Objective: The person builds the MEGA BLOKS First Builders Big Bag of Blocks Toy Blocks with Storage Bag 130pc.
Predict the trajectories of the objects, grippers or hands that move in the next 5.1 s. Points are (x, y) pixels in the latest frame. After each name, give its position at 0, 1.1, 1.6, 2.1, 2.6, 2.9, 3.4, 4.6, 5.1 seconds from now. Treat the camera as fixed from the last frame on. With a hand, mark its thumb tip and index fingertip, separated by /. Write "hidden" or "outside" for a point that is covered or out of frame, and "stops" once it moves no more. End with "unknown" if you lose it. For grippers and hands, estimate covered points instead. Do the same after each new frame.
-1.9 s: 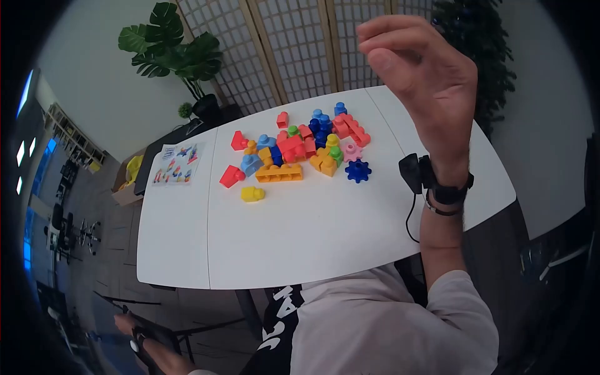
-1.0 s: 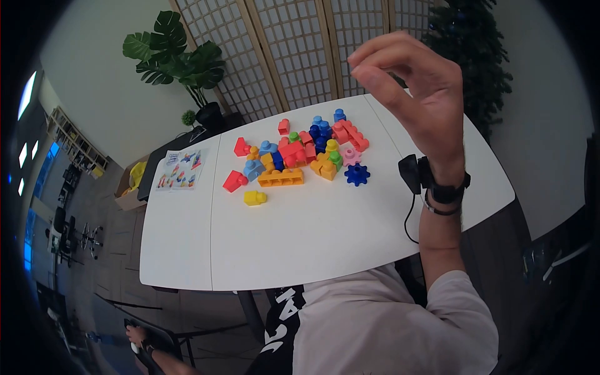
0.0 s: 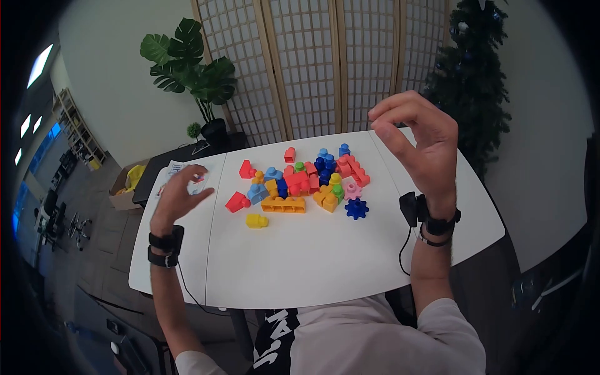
red two-stud block: (297, 183) (295, 199) (310, 227) stops
red sloped block: (237, 202) (237, 202) (237, 202) (237, 202) (236, 204) (232, 203) (287, 228) stops
left hand: (211, 190)/(204, 170) (285, 192)/(291, 192) (301, 236)/(302, 223) (295, 228)/(291, 207) (238, 210)/(237, 193) (233, 202)/(231, 194) (292, 235)/(292, 221) (239, 180)/(251, 165) (245, 163)/(249, 154)
right hand: (377, 128)/(377, 126) (300, 205)/(296, 189) (319, 231)/(320, 221) (326, 236)/(318, 215) (335, 221)/(332, 207) (332, 216)/(331, 203) (321, 235)/(316, 217) (324, 231)/(316, 202) (318, 211)/(313, 192)

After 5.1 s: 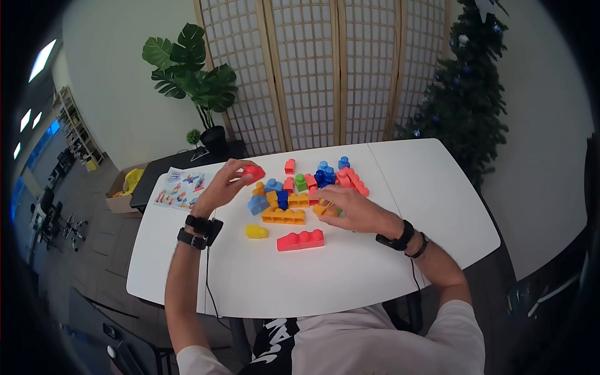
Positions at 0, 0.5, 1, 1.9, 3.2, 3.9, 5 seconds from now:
red sloped block: (253, 172) (328, 221) (335, 235) (332, 238) stops
long coral four-stud block: (357, 182) (357, 182) (357, 182) (357, 182) (357, 182) (370, 173) (313, 236)
left hand: (247, 173)/(251, 164) (295, 242)/(292, 207) (299, 247)/(296, 232) (305, 250)/(301, 234) (308, 245)/(299, 218) (272, 213)/(264, 205) (293, 244)/(293, 229)
right hand: (320, 223)/(315, 203) (328, 229)/(330, 209) (335, 242)/(335, 227) (326, 248)/(326, 231) (326, 237)/(324, 218) (371, 184)/(381, 179) (332, 238)/(328, 227)

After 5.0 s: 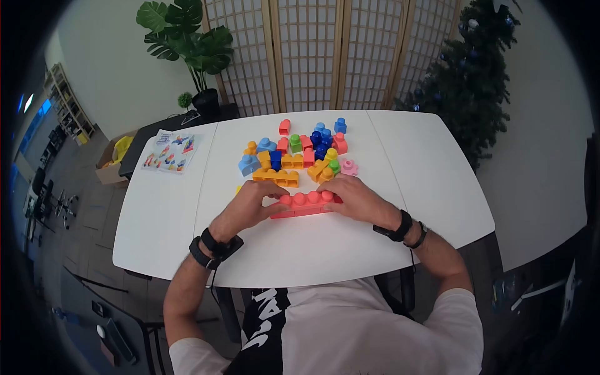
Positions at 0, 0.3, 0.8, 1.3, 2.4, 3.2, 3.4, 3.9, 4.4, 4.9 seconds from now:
red two-stud block: (307, 211) (308, 212) (307, 213) (307, 214) (306, 214) (303, 226) (303, 226) (303, 226) (304, 226) (303, 220)
red sloped block: (283, 214) (283, 215) (285, 217) (285, 217) (280, 215) (276, 228) (276, 228) (276, 228) (275, 225) (279, 220)
red sloped block: (331, 207) (327, 209) (324, 210) hidden (325, 211) (331, 219) (331, 219) (331, 219) (330, 218) (328, 214)
long coral four-stud block: (307, 200) (307, 200) (305, 202) (304, 203) (304, 203) (303, 214) (303, 214) (303, 214) (302, 214) (302, 208)
long orange four-stud block: (277, 176) (277, 176) (277, 176) (277, 176) (285, 181) (288, 191) (292, 195) (297, 198) stops
left hand: (286, 207)/(286, 192) (286, 208)/(287, 193) (287, 211)/(288, 200) (289, 211)/(287, 199) (286, 183)/(285, 168) (274, 197)/(272, 186) (280, 205)/(276, 191) (275, 208)/(281, 189) (283, 230)/(285, 192) (286, 227)/(285, 200)
right hand: (327, 203)/(323, 191) (327, 205)/(322, 191) (325, 208)/(322, 196) (320, 211)/(322, 197) (322, 211)/(319, 196) (319, 185)/(321, 182) (319, 185)/(316, 177) (321, 193)/(317, 185) (327, 224)/(313, 186) (324, 220)/(314, 195)

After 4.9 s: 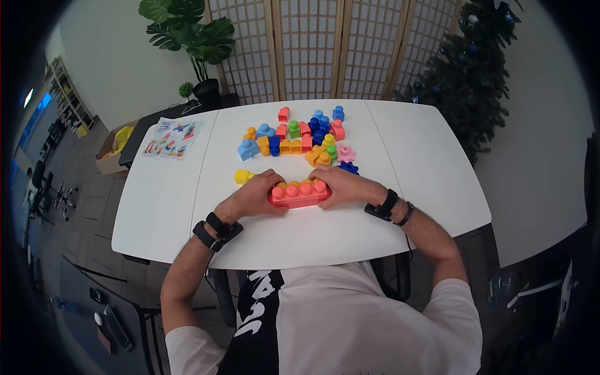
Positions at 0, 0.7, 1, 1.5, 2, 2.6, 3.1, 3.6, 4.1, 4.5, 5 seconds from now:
long orange four-stud block: (298, 183) (300, 169) (300, 169) (300, 169) (300, 169) (300, 170) (296, 183) (304, 182) stops
coral one-stud block: (281, 131) (281, 131) (281, 131) (281, 131) (281, 131) (281, 131) (281, 131) (281, 131) (282, 129) (285, 124) (276, 167)
left hand: (283, 209)/(283, 183) (275, 159)/(281, 147) (286, 180)/(273, 167) (276, 208)/(269, 195) (274, 210)/(273, 188) (276, 168)/(282, 159) (272, 213)/(277, 180) (260, 204)/(270, 154) (283, 128)/(274, 126) (286, 132)/(279, 124) (265, 172)/(278, 152)
right hand: (321, 203)/(312, 179) (325, 134)/(322, 129) (311, 149)/(321, 147) (326, 207)/(335, 197) (329, 199)/(323, 184) (319, 166)/(320, 159) (328, 207)/(313, 174) (326, 178)/(322, 154) (300, 129)/(308, 124) (297, 133)/(311, 124) (309, 149)/(305, 139)

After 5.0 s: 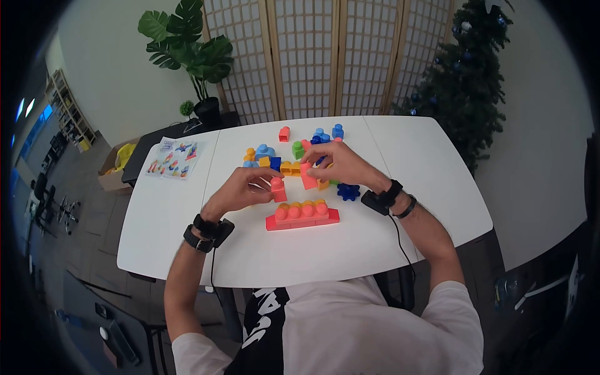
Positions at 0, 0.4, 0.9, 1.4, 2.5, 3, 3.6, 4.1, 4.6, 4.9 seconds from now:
coral one-stud block: (278, 189) (280, 200) stops
coral one-stud block: (307, 175) (294, 198) stops
coral one-stud block: (284, 134) (284, 134) (284, 134) (284, 134) (282, 128) (296, 177) (301, 192) (299, 196) (299, 197) (305, 198)
coral one-stud block: (307, 145) (307, 145) (307, 145) (307, 145) (303, 156) (311, 143) (323, 173) (312, 194) (312, 194) (315, 200)
left hand: (268, 194)/(280, 174) (277, 207)/(283, 192) (278, 209)/(285, 192) (277, 209)/(285, 192) (282, 132)/(282, 122) (293, 178)/(299, 165) (300, 194)/(304, 181) (299, 202)/(299, 188) (282, 214)/(282, 177) (291, 229)/(288, 195)
right hand: (309, 171)/(305, 161) (297, 197)/(297, 190) (298, 199)/(303, 196) (299, 195)/(299, 192) (306, 157)/(307, 155) (311, 151)/(310, 139) (324, 176)/(326, 159) (312, 200)/(315, 186) (317, 214)/(309, 175) (311, 227)/(304, 194)

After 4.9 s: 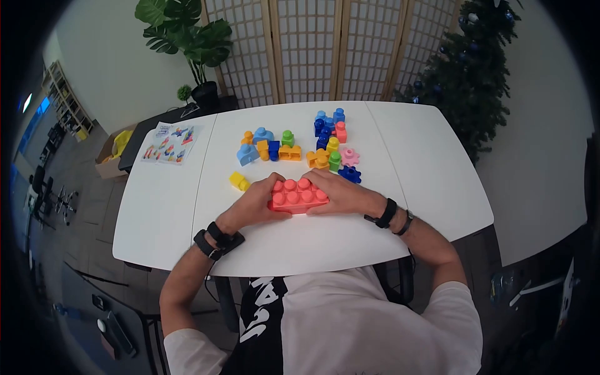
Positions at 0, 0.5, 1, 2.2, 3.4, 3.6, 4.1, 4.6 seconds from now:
orange two-stud block: (290, 153) (290, 153) (290, 153) (290, 153) (290, 159) (287, 159) (283, 151) (291, 185)
small orange block: (313, 158) (313, 158) (313, 158) (313, 158) (317, 159) (316, 160) (316, 150) (315, 146)
left hand: (289, 216)/(286, 180) (293, 207)/(290, 177) (296, 206)/(292, 176) (294, 208)/(289, 169) (296, 163)/(293, 154) (293, 162)/(281, 152) (289, 162)/(281, 142) (290, 196)/(292, 166)
right hand: (310, 214)/(303, 179) (315, 204)/(310, 175) (313, 202)/(309, 174) (315, 207)/(307, 167) (315, 164)/(319, 155) (315, 161)/(320, 151) (313, 158)/(314, 144) (311, 158)/(310, 132)

